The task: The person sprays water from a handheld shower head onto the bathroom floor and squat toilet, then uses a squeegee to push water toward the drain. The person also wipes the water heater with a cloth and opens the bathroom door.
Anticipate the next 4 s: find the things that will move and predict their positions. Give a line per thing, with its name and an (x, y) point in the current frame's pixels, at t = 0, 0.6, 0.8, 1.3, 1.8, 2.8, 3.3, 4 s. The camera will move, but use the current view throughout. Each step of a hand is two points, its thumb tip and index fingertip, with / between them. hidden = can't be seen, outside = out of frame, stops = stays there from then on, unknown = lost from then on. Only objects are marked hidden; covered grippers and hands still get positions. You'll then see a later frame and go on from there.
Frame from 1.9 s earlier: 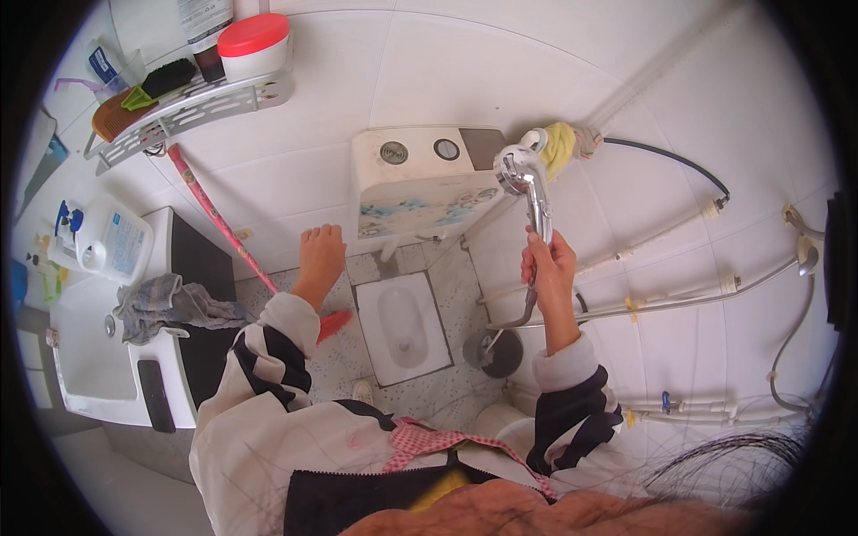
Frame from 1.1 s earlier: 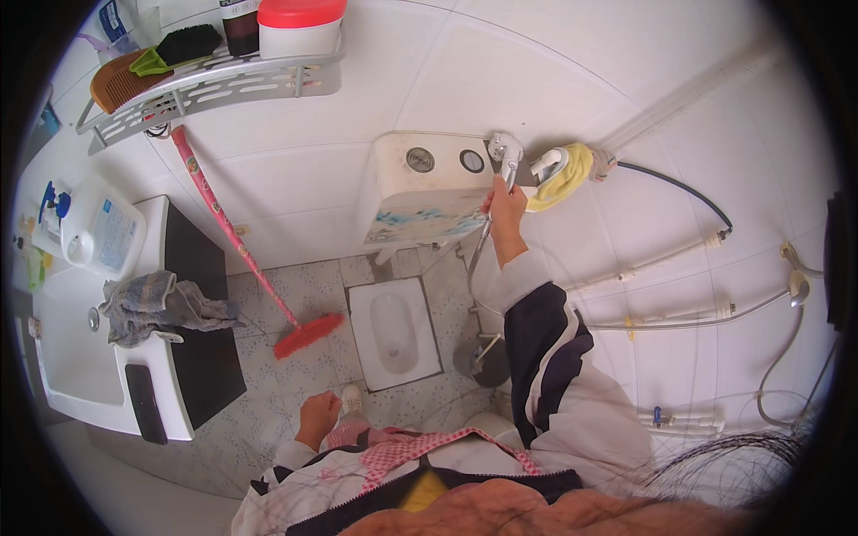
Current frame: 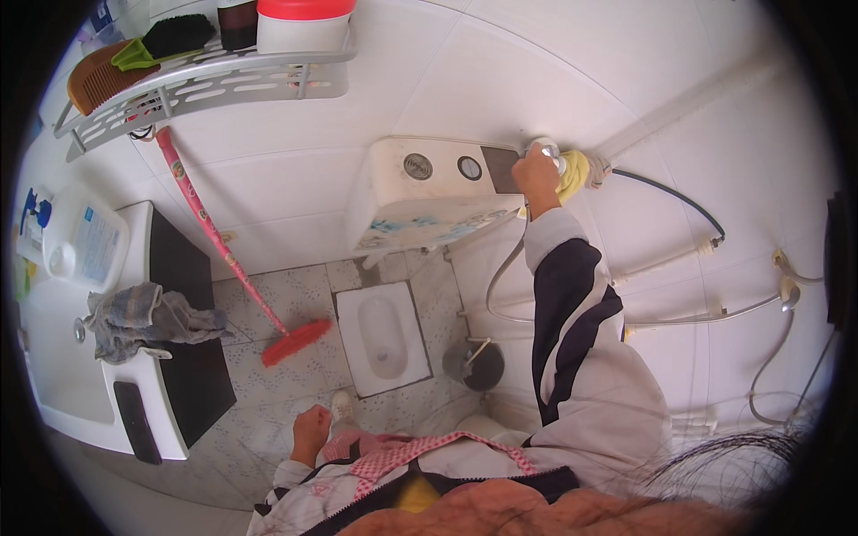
chrome handheld shower head: (542, 149) (533, 160) (516, 193) stops
gray cloth with light trim: (137, 318) (137, 318) (137, 318) (139, 312) (140, 305) (394, 396) (492, 214) (368, 159)
left hand: (330, 414)/(326, 416) (321, 418)/(316, 419) (292, 399)/(288, 398) (133, 314)/(122, 304) (132, 314)/(125, 300) (390, 422)/(390, 405) (334, 422)/(334, 410) (275, 382)/(273, 372)
right hand: (525, 161)/(532, 152) (500, 167)/(523, 153) (468, 201)/(470, 177) (408, 342)/(398, 326) (394, 356)/(384, 342) (397, 386)/(374, 377) (537, 211)/(526, 198) (348, 167)/(382, 152)

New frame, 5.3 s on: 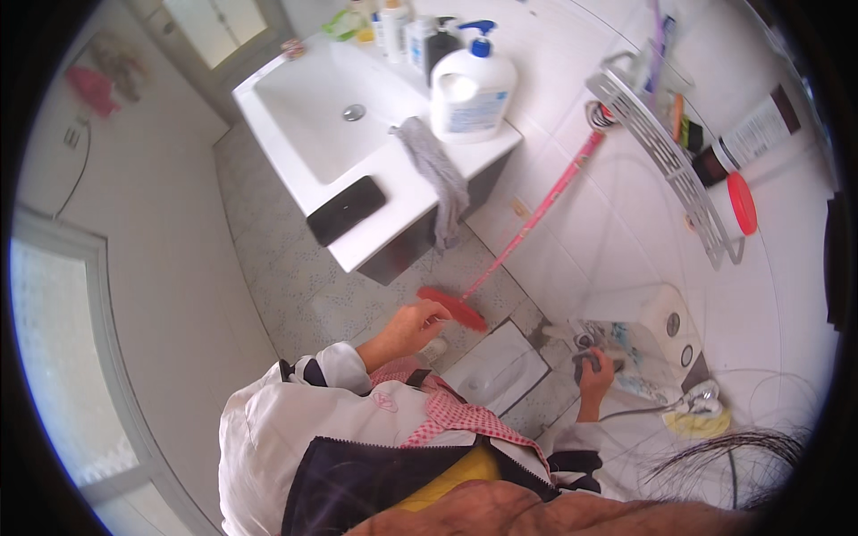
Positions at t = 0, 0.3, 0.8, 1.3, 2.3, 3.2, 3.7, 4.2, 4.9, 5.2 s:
gray cloth with light trim: (590, 362) (536, 378) (501, 376) (324, 317) (457, 156) stops
red broom with pink handle: (534, 218) (534, 218) (534, 218) (534, 218) (534, 218) (543, 280) (422, 313) (286, 197) (280, 143) (275, 124)
left hand: (441, 324)/(445, 315) (420, 359)/(424, 348) (348, 382)/(350, 373) (263, 341)/(260, 311) (282, 323)/(283, 314) (284, 345)/(285, 341) (247, 286)/(248, 282) (209, 261)/(210, 256) (204, 179)/(207, 176) (217, 148)/(219, 147)
right hand: (585, 361)/(592, 349) (548, 377)/(555, 365) (511, 384)/(517, 370) (314, 333)/(318, 316) (500, 147)/(503, 140) (565, 271)/(570, 271) (446, 351)/(466, 357) (307, 244)/(317, 255) (290, 167)/(295, 176) (274, 146)/(285, 146)

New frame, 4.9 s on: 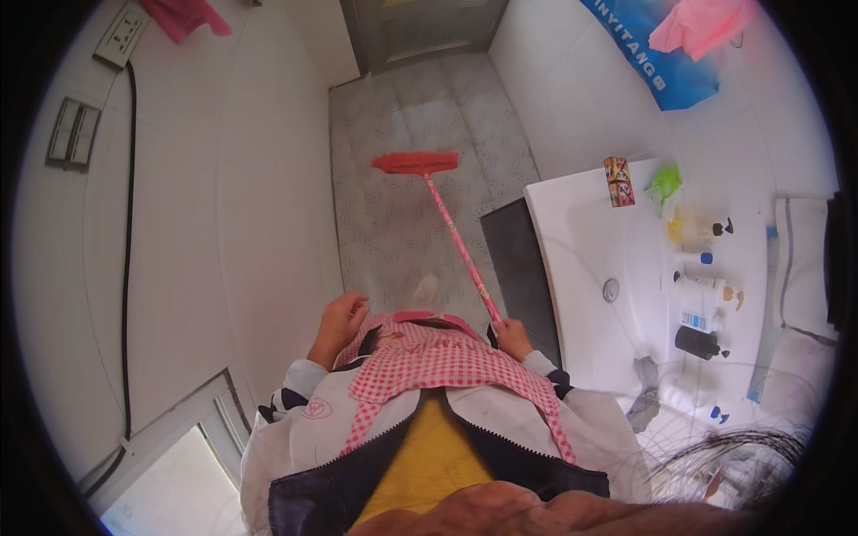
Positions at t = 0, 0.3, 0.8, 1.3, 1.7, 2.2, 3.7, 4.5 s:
red broom with pink handle: (460, 245) (462, 217) (456, 170) (468, 99) (451, 207) (450, 136) (466, 204) (469, 117)
left hand: (365, 309)/(363, 300) (383, 255)/(382, 245) (464, 200)/(480, 187) (465, 116)/(471, 113) (444, 253)/(447, 249) (445, 148)/(447, 145) (468, 244)/(467, 240) (468, 133)/(472, 129)
right hand: (493, 322)/(494, 330) (492, 304)/(493, 290) (509, 241)/(511, 236) (465, 128)/(471, 129) (467, 263)/(475, 261) (455, 174)/(464, 163) (524, 265)/(523, 249) (480, 147)/(486, 142)

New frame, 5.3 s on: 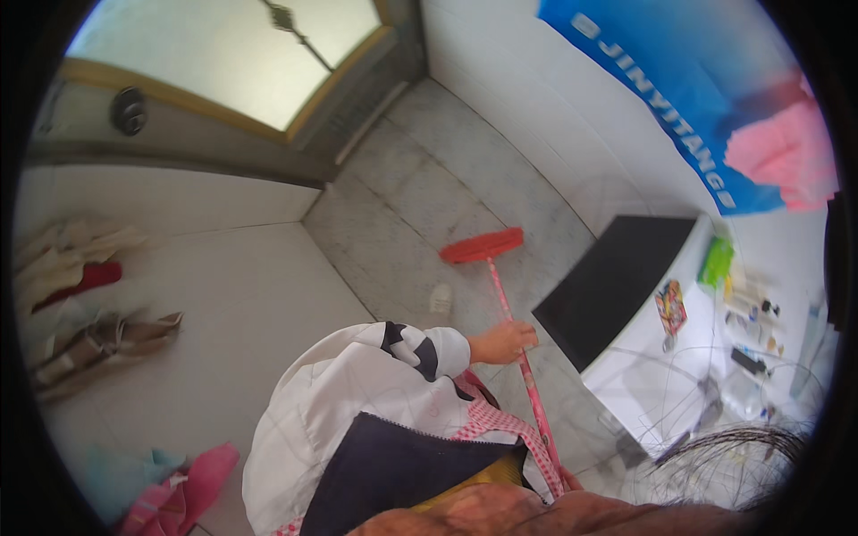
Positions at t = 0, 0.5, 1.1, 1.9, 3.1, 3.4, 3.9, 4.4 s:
red broom with pink handle: (516, 342) (513, 327) (523, 345) (528, 372) (478, 335) (480, 309) (495, 318) (488, 296)
door with gold-framed frosted glass: (248, 64) (249, 32) (247, 30) (335, 103) outside outside outside outside
left hand: (520, 354)/(526, 343) (153, 97)/(139, 102) (149, 103)/(151, 101) (343, 203)/(348, 203) (564, 224)/(583, 178) (535, 247)/(537, 197) (582, 238)/(573, 168) (494, 296)/(515, 278)
right hand: (557, 486)/(557, 471) (534, 372)/(534, 354) (566, 438)/(568, 419) (565, 467)/(566, 450) (556, 435)/(554, 417) (550, 416)/(551, 395) (541, 393)/(543, 374) (551, 386)/(556, 361)

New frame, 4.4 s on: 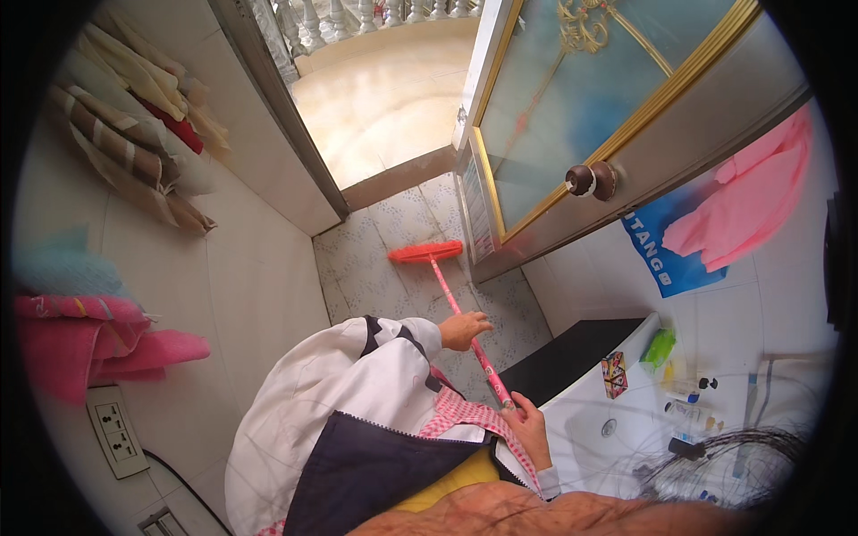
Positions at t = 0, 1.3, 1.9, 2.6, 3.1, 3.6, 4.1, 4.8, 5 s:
red broom with pink handle: (468, 331) (453, 184) (447, 160) (430, 166) (440, 169) (399, 163) (447, 172) (483, 309) (482, 316)
left hand: (470, 338)/(491, 328) (474, 226)/(466, 223) (452, 183)/(448, 180) (445, 200)/(439, 199) (467, 201)/(456, 206) (413, 182)/(406, 185) (476, 206)/(463, 211) (484, 326)/(479, 323) (481, 323)/(475, 323)
right hand: (505, 411)/(511, 394) (534, 159)/(551, 156) (465, 166)/(466, 174) (467, 160)/(472, 175) (478, 123)/(486, 141) (415, 162)/(424, 165) (484, 123)/(496, 139) (543, 344)/(544, 359) (535, 384)/(540, 395)

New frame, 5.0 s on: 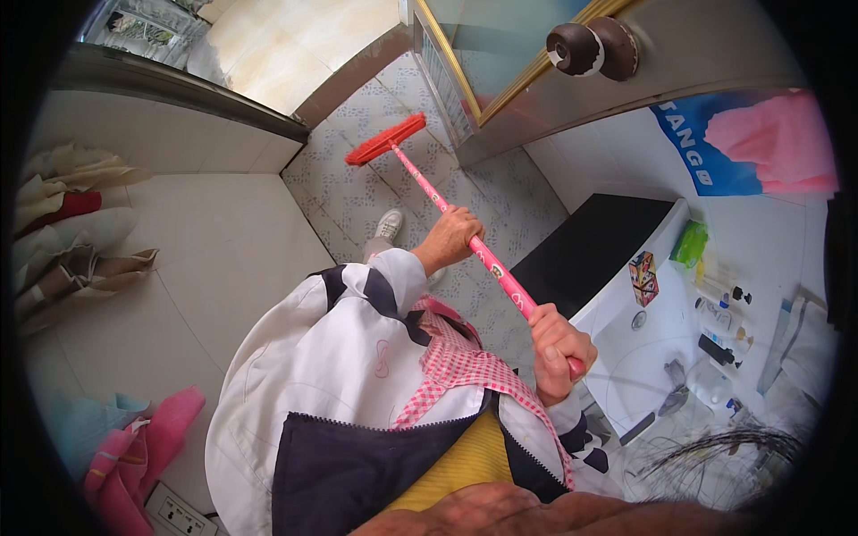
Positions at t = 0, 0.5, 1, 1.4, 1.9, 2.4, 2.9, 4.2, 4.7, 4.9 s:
red broom with pink handle: (472, 241) (512, 287) (410, 230) (492, 293) (372, 234) (479, 290) (506, 339) (515, 401) (557, 470) (544, 473)
left hand: (477, 238)/(469, 240) (521, 295)/(514, 293) (417, 226)/(410, 229) (508, 309)/(495, 306) (389, 229)/(380, 235) (494, 294)/(480, 294) (498, 340)/(496, 338) (491, 372)/(488, 366) (538, 452)/(538, 445) (521, 452)/(522, 446)
right hand: (545, 347)/(553, 357) (579, 377)/(580, 389) (453, 317)/(461, 325) (557, 395)/(563, 410) (415, 314)/(425, 318) (550, 401)/(553, 413) (545, 430)/(543, 438) (536, 460)/(521, 461) (558, 523)/(549, 525) (542, 535)/outside

